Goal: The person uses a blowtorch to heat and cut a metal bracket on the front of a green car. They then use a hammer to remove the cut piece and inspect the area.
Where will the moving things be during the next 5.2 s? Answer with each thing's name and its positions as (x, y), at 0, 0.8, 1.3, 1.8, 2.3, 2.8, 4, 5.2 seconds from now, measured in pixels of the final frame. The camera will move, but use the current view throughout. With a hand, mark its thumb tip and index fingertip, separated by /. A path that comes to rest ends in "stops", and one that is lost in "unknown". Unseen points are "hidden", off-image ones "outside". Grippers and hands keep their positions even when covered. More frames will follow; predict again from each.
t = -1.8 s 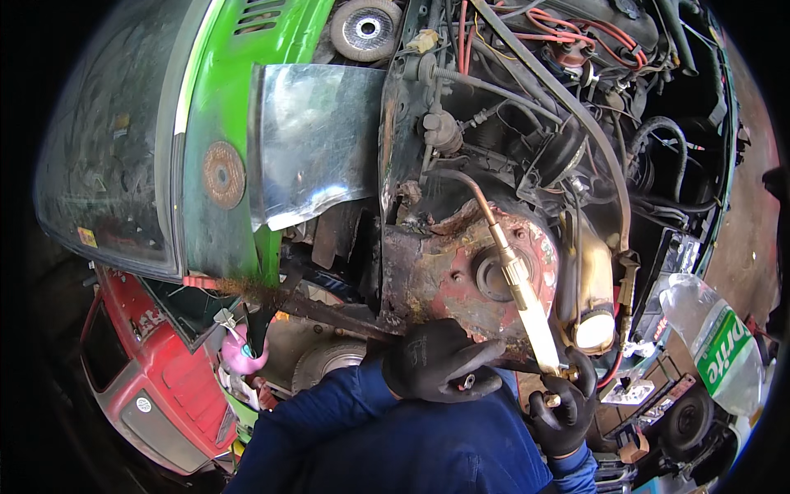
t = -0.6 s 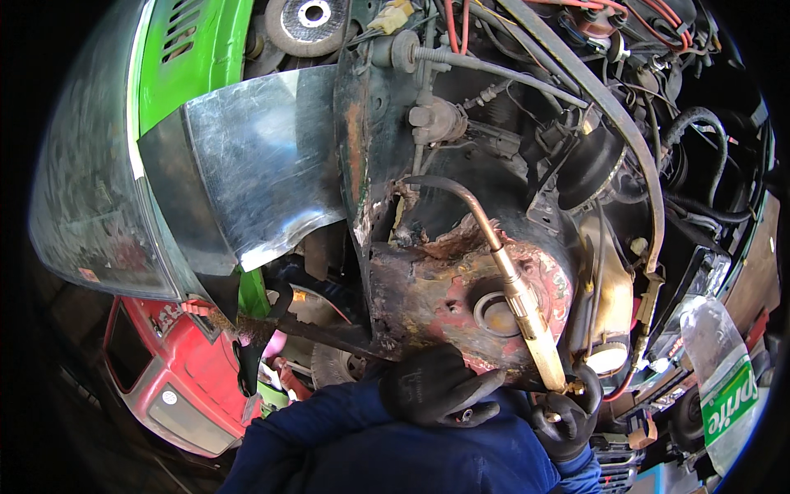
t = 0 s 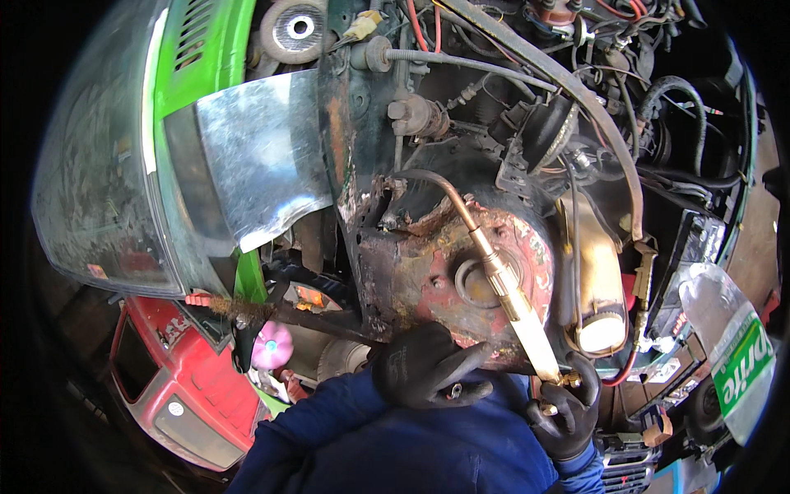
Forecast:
brass gas cutting torch: (504, 282) (565, 381) (527, 443) (531, 478) (628, 440) (649, 401) (630, 365) (625, 344)
small orange lighter: (453, 391) (410, 372) (352, 341) (511, 424) (582, 447) (590, 432) (512, 415) (486, 405)
left hand: (479, 389)/(489, 345) (420, 310)/(434, 294) (268, 294)/(373, 341) (411, 472)/(448, 447) (583, 475)/(587, 445) (590, 457)/(593, 430) (525, 441)/(540, 415) (504, 420)/(518, 399)
right hand: (526, 409)/(543, 391) (534, 470)/(548, 464) (507, 492)/(525, 485) outside/(528, 493) outside/(583, 477) (592, 462)/(586, 446) (589, 469)/(587, 442) (598, 467)/(596, 431)

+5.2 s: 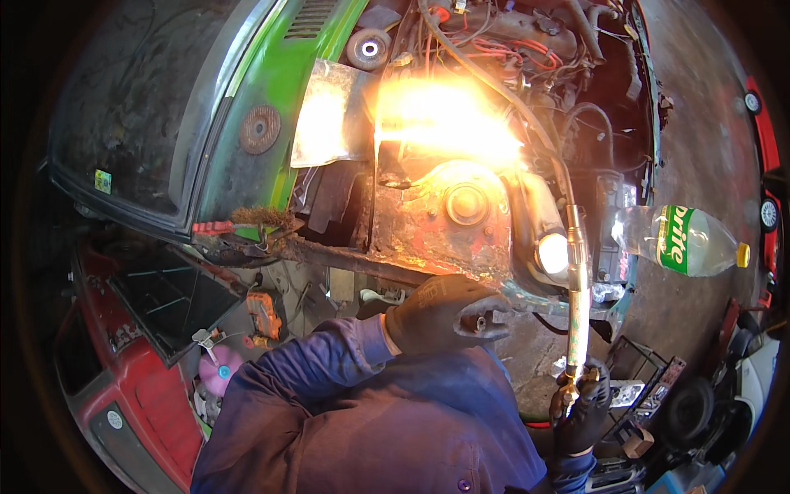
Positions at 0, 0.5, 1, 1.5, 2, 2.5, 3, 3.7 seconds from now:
brass gas cutting torch: (578, 266) (562, 274) (499, 265) (476, 253) (477, 261) stops
small orange lighter: (478, 322) (465, 320) (445, 293) stops
left hand: (497, 337)/(505, 307) (488, 325)/(495, 300) (469, 290)/(477, 248) (470, 287)/(467, 231) (467, 294)/(466, 235) stops
right hand: (600, 381)/(582, 362) (588, 384)/(574, 366) (559, 358)/(553, 343) (558, 323)/(548, 327) (562, 329)/(552, 333) stops

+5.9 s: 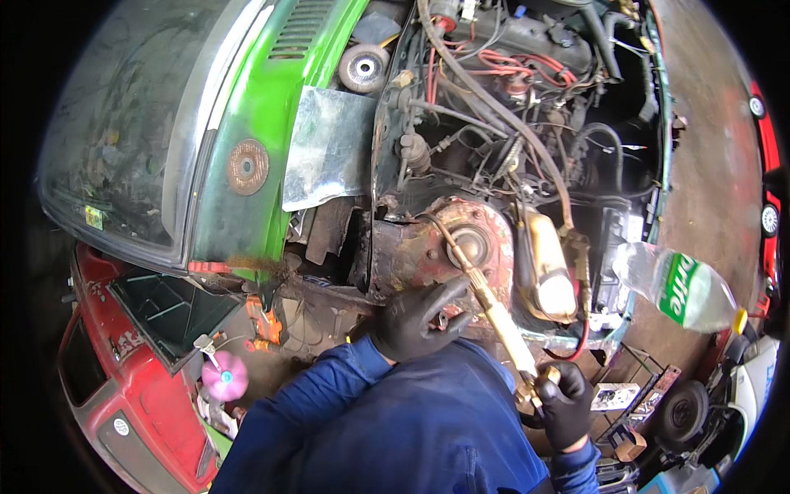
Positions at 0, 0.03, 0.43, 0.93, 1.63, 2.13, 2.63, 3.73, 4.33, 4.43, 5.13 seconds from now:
brass gas cutting torch: (484, 294) (483, 294) (474, 297) (510, 345) (658, 315) (662, 294) (587, 311) (545, 297) (487, 289) stops
small orange lighter: (438, 321) (439, 321) (415, 273) (272, 331) outside outside hidden (474, 347) (456, 322) stops
left hand: (465, 319)/(464, 275) (464, 317)/(464, 274) (439, 292)/(435, 259) (186, 282)/(292, 325) outside outside (540, 440)/(581, 433) (491, 349)/(504, 316) (476, 316)/(474, 263) (475, 315)/(469, 265) (476, 321)/(468, 259)
right hand: (541, 381)/(542, 373) (539, 381)/(539, 373) (524, 370)/(522, 362) (558, 461)/(536, 427) (614, 432)/(592, 409) (614, 443)/(593, 414) (578, 418)/(580, 404) (589, 396)/(572, 387) (564, 364)/(560, 356) (566, 363)/(562, 356) (568, 359)/(568, 355)

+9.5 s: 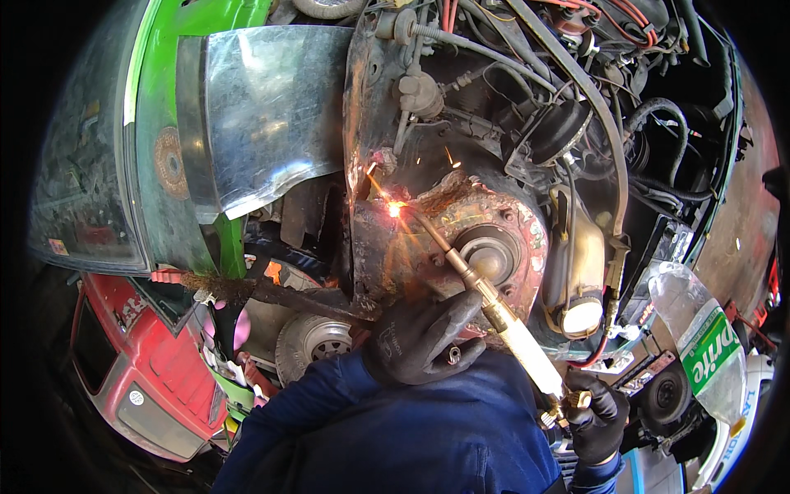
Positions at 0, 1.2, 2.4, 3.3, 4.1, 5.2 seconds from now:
brass gas cutting torch: (496, 311) (493, 315) (490, 318) (488, 317) (487, 316) (511, 295)
small orange lighter: (453, 356) (452, 348) (449, 349) (448, 348) (446, 347) (442, 344)
left hand: (475, 345)/(478, 287) (470, 341)/(481, 289) (471, 342)/(473, 285) (469, 335)/(475, 284) (470, 342)/(471, 285) (465, 328)/(475, 290)
right hand: (577, 411)/(568, 388) (560, 409)/(550, 386) (549, 406)/(548, 387) (551, 411)/(546, 387) (549, 405)/(545, 386) (555, 412)/(554, 385)

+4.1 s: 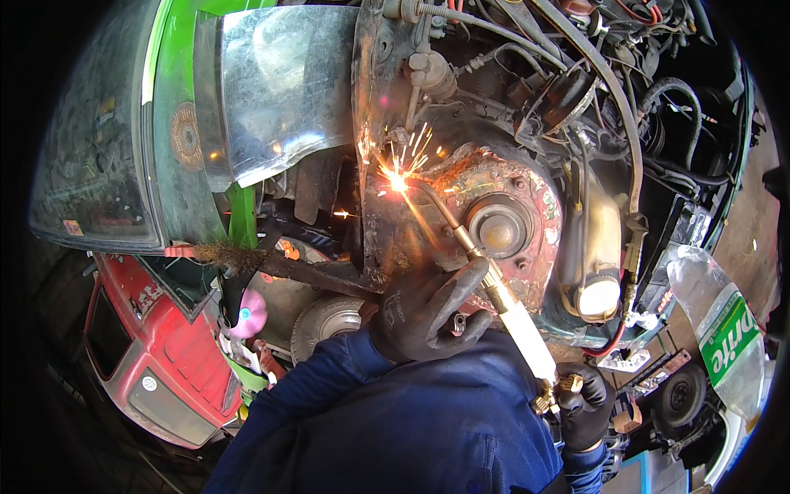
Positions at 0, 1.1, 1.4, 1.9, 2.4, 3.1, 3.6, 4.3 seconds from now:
brass gas cutting torch: (500, 294) (525, 274) (520, 277) (500, 285) (495, 284) stops
small orange lighter: (457, 324) (452, 321) (442, 316) (457, 312) (455, 313) stops
left hand: (482, 320)/(483, 258) (477, 305)/(487, 262) (465, 298)/(475, 269) (473, 293)/(481, 260) (468, 293)/(474, 259) stops
right hand: (563, 392)/(559, 373) (568, 399)/(569, 372) (562, 398)/(563, 369) (548, 390)/(550, 366) (553, 390)/(549, 364) stops

